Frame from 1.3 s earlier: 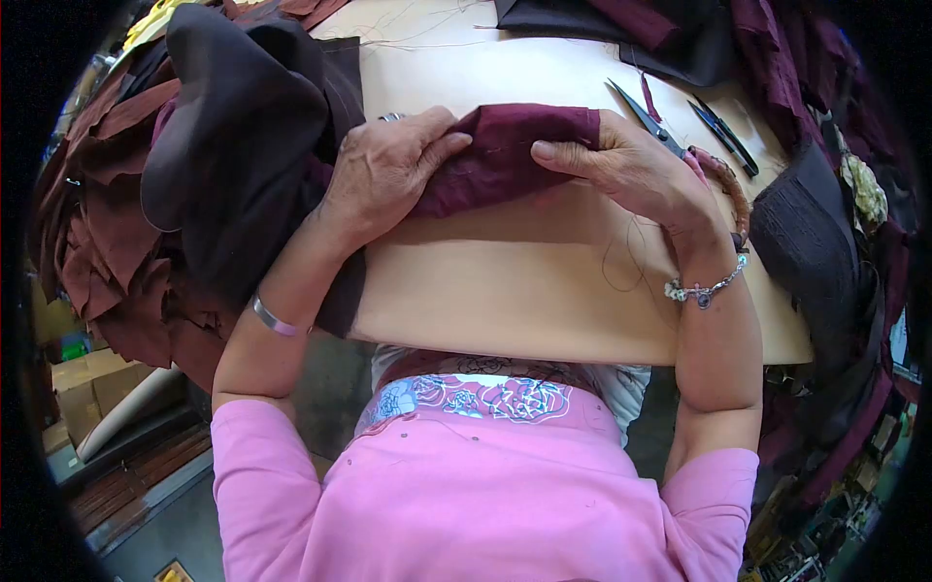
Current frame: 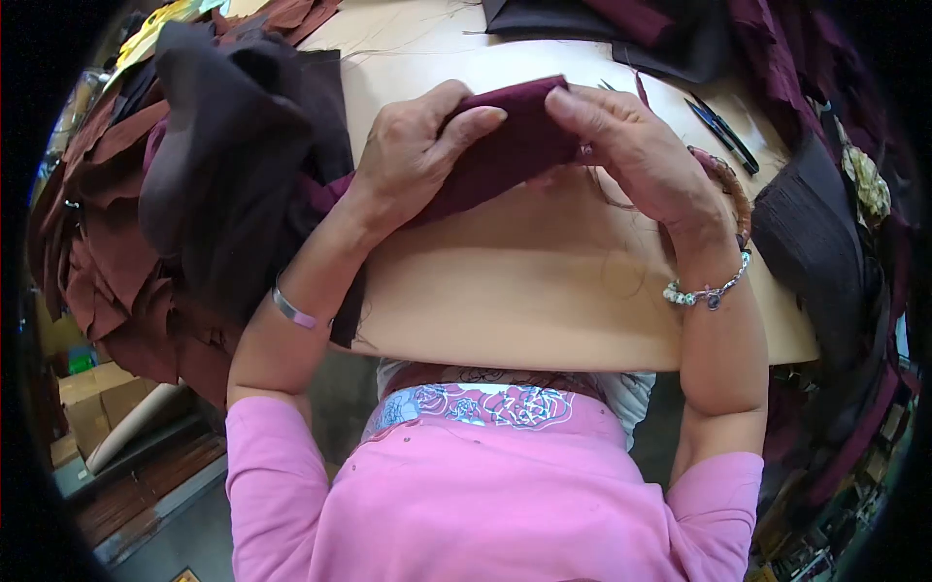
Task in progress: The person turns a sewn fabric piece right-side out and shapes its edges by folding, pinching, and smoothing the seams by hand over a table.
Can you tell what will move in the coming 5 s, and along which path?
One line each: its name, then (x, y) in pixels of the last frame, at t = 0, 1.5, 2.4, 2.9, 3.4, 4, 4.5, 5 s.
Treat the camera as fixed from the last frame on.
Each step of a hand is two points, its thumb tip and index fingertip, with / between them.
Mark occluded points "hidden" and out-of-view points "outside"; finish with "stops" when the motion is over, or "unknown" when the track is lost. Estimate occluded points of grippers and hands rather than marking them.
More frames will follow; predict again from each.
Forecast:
dark garment with maroon sleeve: (488, 157) (473, 147) (472, 144) (465, 142) (470, 143) (467, 144) (490, 130) (469, 135)
left hand: (504, 115)/(475, 119) (462, 103)/(452, 126) (450, 99)/(451, 129) (445, 93)/(456, 124) (450, 93)/(456, 128) (456, 95)/(460, 129) (502, 165)/(480, 87) (450, 114)/(478, 101)
right hand: (550, 101)/(518, 117) (555, 130)/(524, 106) (563, 106)/(547, 99) (550, 111)/(529, 112) (562, 111)/(567, 138) (537, 132)/(547, 122) (554, 118)/(539, 101) (561, 78)/(544, 59)

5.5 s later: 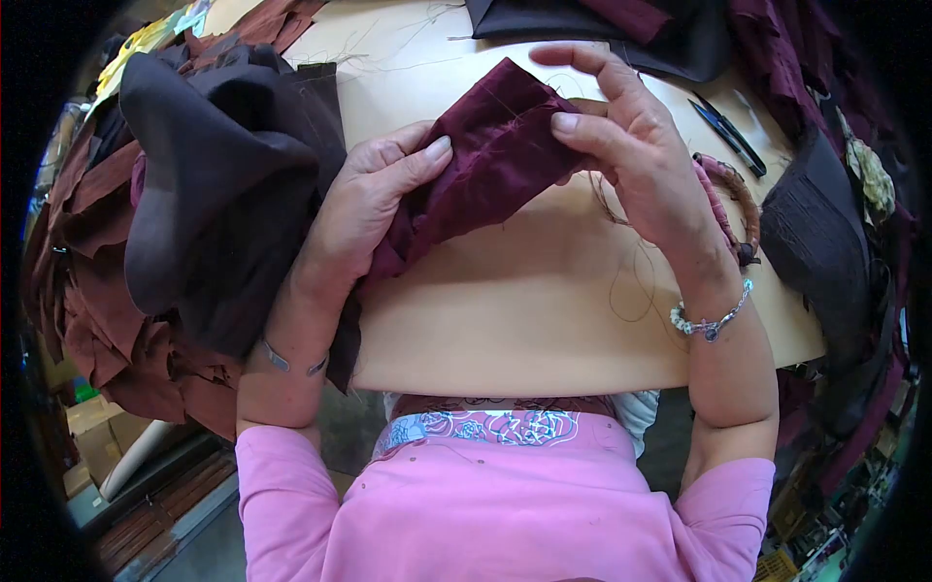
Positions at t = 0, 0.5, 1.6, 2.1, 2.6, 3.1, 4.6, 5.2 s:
dark garment with maroon sleeve: (466, 172) (469, 183) (478, 174) (481, 169) (486, 164) (519, 202) (500, 171) (496, 165)
left hand: (442, 141)/(484, 120) (453, 149)/(490, 103) (494, 209)/(495, 122) (494, 196)/(489, 116) (491, 181)/(490, 136) (495, 212)/(518, 177) (512, 207)/(502, 124) (506, 200)/(501, 124)
right hand: (556, 126)/(527, 79) (565, 151)/(546, 148) (567, 157)/(527, 105) (548, 134)/(526, 117) (552, 121)/(528, 89) (571, 99)/(545, 110) (581, 153)/(569, 144) (576, 142)/(556, 121)

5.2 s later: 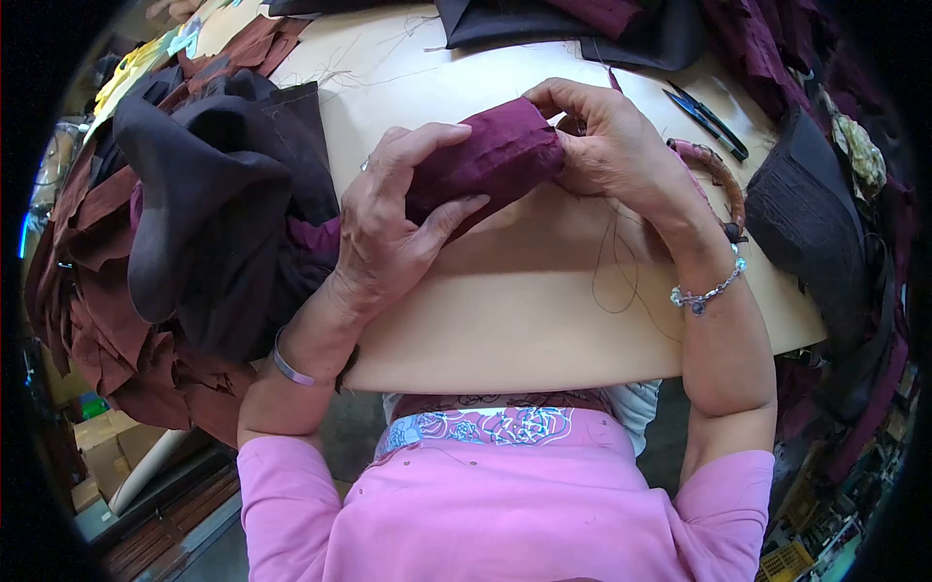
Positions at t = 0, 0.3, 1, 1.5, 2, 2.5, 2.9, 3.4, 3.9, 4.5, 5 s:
dark garment with maroon sleeve: (466, 167) (467, 166) (446, 149) (447, 151) (464, 156) (464, 147) (463, 143) (465, 142) (477, 151) (466, 185) (390, 185)
left hand: (478, 200)/(463, 127) (478, 196)/(464, 122) (454, 175)/(438, 139) (457, 180)/(444, 140) (478, 181)/(450, 136) (467, 180)/(434, 147) (458, 178)/(435, 145) (465, 178)/(435, 147) (491, 187)/(446, 121) (450, 206)/(410, 185) (297, 231)/(277, 172)
right hand: (544, 139)/(524, 120) (548, 133)/(524, 114) (541, 126)/(535, 108) (535, 125)/(513, 92) (547, 116)/(524, 95) (605, 53)/(581, 53) (597, 57)/(572, 62) (578, 68)/(558, 55) (545, 85)/(532, 85) (549, 86)/(552, 86) (573, 68)/(578, 68)

